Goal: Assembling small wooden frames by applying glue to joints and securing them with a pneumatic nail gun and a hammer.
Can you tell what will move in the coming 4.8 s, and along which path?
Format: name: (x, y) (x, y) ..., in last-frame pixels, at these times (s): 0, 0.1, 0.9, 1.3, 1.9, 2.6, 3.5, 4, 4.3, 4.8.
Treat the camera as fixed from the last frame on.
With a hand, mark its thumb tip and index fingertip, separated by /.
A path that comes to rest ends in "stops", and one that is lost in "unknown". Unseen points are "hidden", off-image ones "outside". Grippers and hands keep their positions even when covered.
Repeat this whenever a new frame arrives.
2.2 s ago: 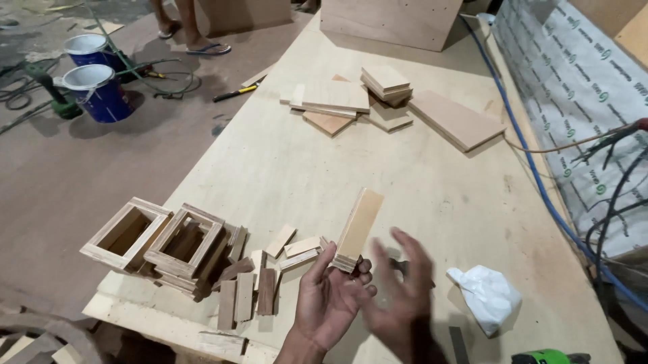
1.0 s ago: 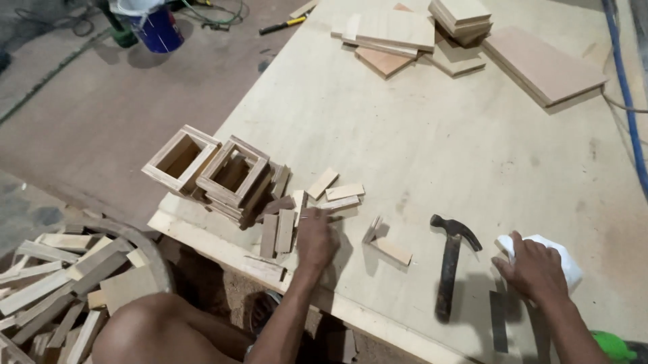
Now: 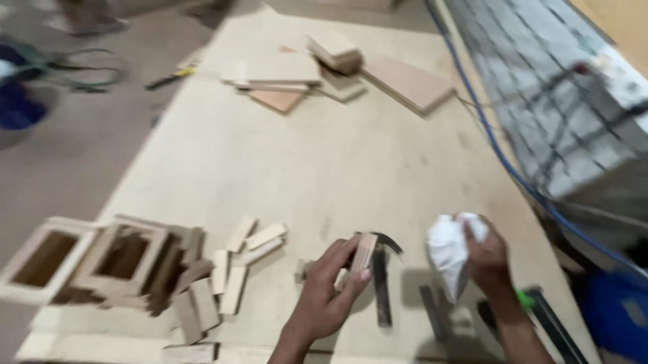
partly built wooden frame: (303, 272) (303, 272) (303, 272) (303, 272) (303, 272) (303, 272) (303, 272) (318, 282) (316, 279) (333, 291)
short brown plywood strip: (361, 257) (374, 274) (356, 296) (353, 310) (355, 319) (344, 295) (396, 291) (386, 286) (345, 289) (346, 292)
white plastic glue bag: (452, 251) (442, 280) (419, 337) (413, 329) (401, 344) (419, 352) (477, 262) stops
left hand: (364, 269)/(365, 238) (377, 287)/(378, 250) (348, 308)/(363, 279) (354, 315)/(367, 301) (353, 329)/(370, 312) (326, 303)/(347, 296) (377, 309)/(364, 274) (302, 285)/(298, 265) (305, 297)/(311, 273) (337, 310)/(332, 280)
right hand: (464, 223)/(457, 220) (452, 242)/(438, 250) (405, 327)/(400, 311) (401, 325)/(398, 306) (395, 344)/(393, 318) (408, 313)/(397, 290) (398, 293)/(391, 274) (386, 287)/(381, 273) (338, 298)/(340, 278) (341, 303)/(336, 283)

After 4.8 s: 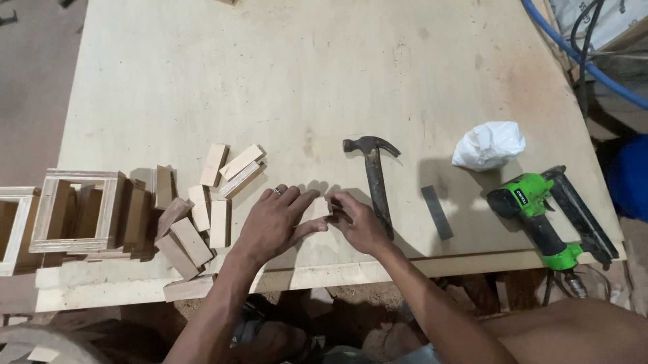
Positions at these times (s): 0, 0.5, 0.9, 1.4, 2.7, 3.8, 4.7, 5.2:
green pneumatic nail gun: (544, 212) (544, 212) (544, 212) (544, 212) (541, 203) (495, 169) (356, 189) (358, 186)
left hand: (326, 227)/(317, 196) (327, 232)/(321, 199) (327, 231)/(319, 196) (330, 223)/(324, 200) (332, 221)/(324, 200) (330, 226)/(322, 207) (337, 224)/(315, 218) (336, 223)/(313, 221)
right hand: (333, 216)/(325, 197) (332, 220)/(322, 200) (332, 218)/(322, 198) (329, 222)/(324, 201) (507, 203)/(538, 180) (554, 193)/(538, 165) (376, 218)/(384, 213) (379, 215)/(393, 207)

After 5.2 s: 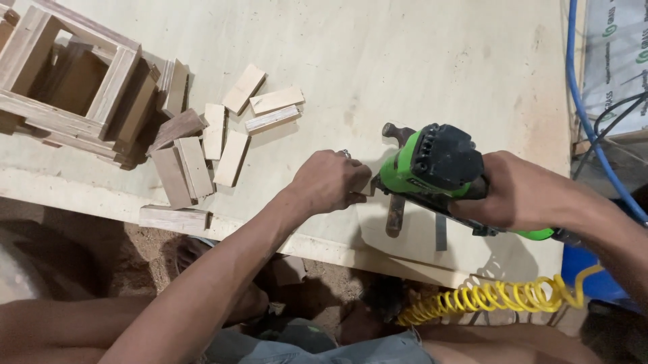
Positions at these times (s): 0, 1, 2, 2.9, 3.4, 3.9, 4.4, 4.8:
partly built wooden frame: (364, 184) (343, 152) (315, 163) (390, 223) (348, 223) (274, 222) (365, 257) (372, 262)
white plastic glue bag: (503, 180) (503, 180) (503, 180) hidden hidden (405, 102) (431, 216) (435, 239)
green pneumatic nail gun: (446, 174) (561, 190) (528, 256) hidden hidden hidden (564, 269) (564, 269)
left hand: (370, 199)/(351, 189) (349, 121)/(345, 120) (310, 197)/(309, 133) (410, 271)/(390, 213) unknown
right hand: (454, 209)/(473, 206) (561, 217)/(577, 208) (516, 273)/(555, 253) unknown

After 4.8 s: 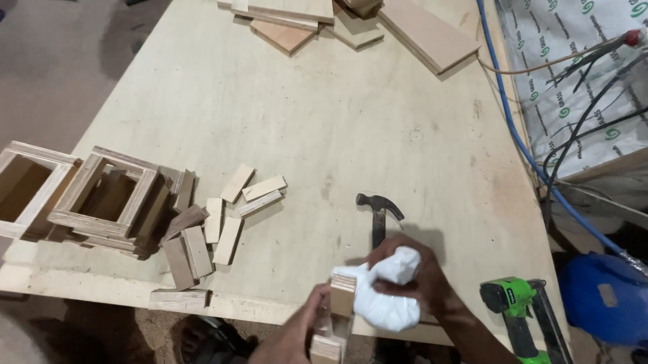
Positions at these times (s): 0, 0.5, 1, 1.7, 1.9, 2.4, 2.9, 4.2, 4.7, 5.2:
partly built wooden frame: (335, 318) (314, 316) (318, 318) (308, 319) (315, 313) (303, 292) (296, 294) hidden (351, 281) (351, 281)
pale plywood strip: (260, 203) (260, 203) (260, 203) (260, 203) (260, 203) (260, 203) (260, 203) (266, 195) (253, 164) (259, 209)
white plastic glue bag: (387, 291) (385, 294) (388, 286) (384, 275) (388, 271) (389, 307) (383, 297) hidden (524, 248) (524, 248)
left hand: outside/(341, 283) outside/(329, 271) outside/(323, 272) outside/(320, 266) outside/(316, 268) (331, 342)/(290, 253) (328, 340)/(283, 254) (264, 204)/(256, 190) (238, 132)/(256, 108) (241, 152)/(267, 166)
right hand: (373, 290)/(379, 262) (378, 289)/(368, 258) (397, 300)/(379, 269) (392, 292)/(390, 274) (394, 287)/(389, 273) (401, 320)/(392, 297) (397, 306)/(386, 294) unknown

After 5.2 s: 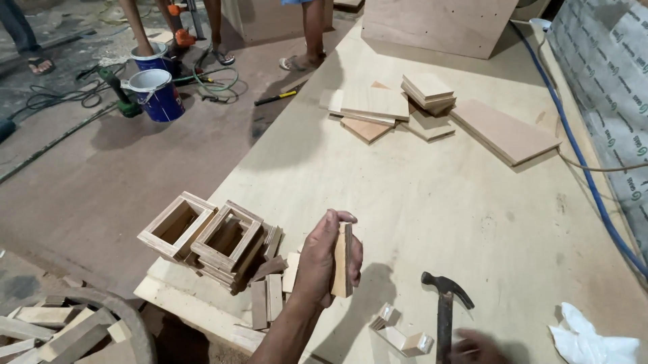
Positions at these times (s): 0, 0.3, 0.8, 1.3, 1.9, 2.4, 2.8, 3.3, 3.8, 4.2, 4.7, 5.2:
pale plywood strip: (342, 260) (355, 285) (354, 299) (409, 270) (412, 271) (416, 270) (414, 276) (429, 286) (432, 294) (428, 304) (431, 306) (414, 300)
left hand: (337, 215)/(353, 228) (340, 223)/(366, 287) (333, 239)/(418, 273) (392, 274)/(415, 267) (405, 290)/(401, 250) (411, 289)/(408, 250) (397, 272)/(413, 267) (408, 305)/(411, 271) (411, 309)/(416, 275) (403, 305)/(406, 291) (414, 323)/(399, 245) (407, 297)/(396, 248)
right hand: (476, 345)/(473, 330) (433, 312)/(451, 268) (406, 233)/(392, 229) (442, 259)/(428, 235) (472, 272)/(450, 238) (447, 267)/(445, 237) (444, 278)/(441, 245) (444, 311)/(464, 259) (460, 282)/(442, 282) (444, 314)/(456, 317) (451, 311)/(439, 306) (447, 315)/(447, 301)

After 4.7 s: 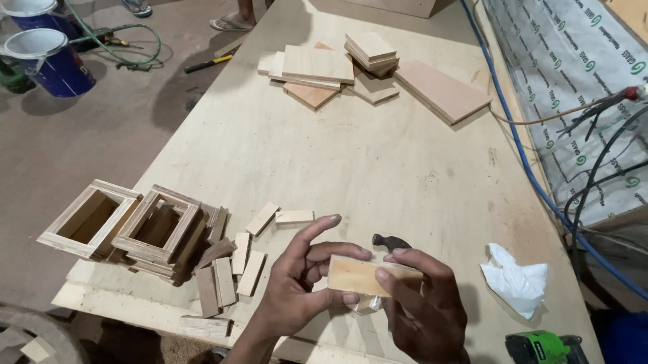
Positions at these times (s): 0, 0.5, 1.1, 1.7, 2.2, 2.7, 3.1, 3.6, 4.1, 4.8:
partly built wooden frame: (369, 304) (369, 304) (369, 304) (369, 304) (369, 304) (369, 304) (369, 304) (369, 304) (379, 302) (389, 307)
pale plywood strip: (373, 277) (358, 271) (359, 282) (381, 306) (378, 302) (349, 270) (359, 262) (370, 282) (363, 298) (368, 303)
left hand: (356, 298)/(338, 220) (350, 271)/(338, 222) (341, 298)/(346, 266) (375, 317)/(387, 313) (368, 290)/(374, 318) (334, 252)/(363, 274) (347, 236)/(364, 250) (366, 297)/(367, 271) (360, 313)/(362, 287) (370, 321)/(375, 297)
right hand: (392, 279)/(379, 278) (390, 282)/(390, 268) (364, 307)/(372, 277) (408, 289)/(402, 296) (397, 288)/(396, 268) (425, 237)/(416, 251) (360, 273)/(382, 218) (379, 321)/(388, 265) (367, 314)/(375, 294) (364, 321)/(370, 298)

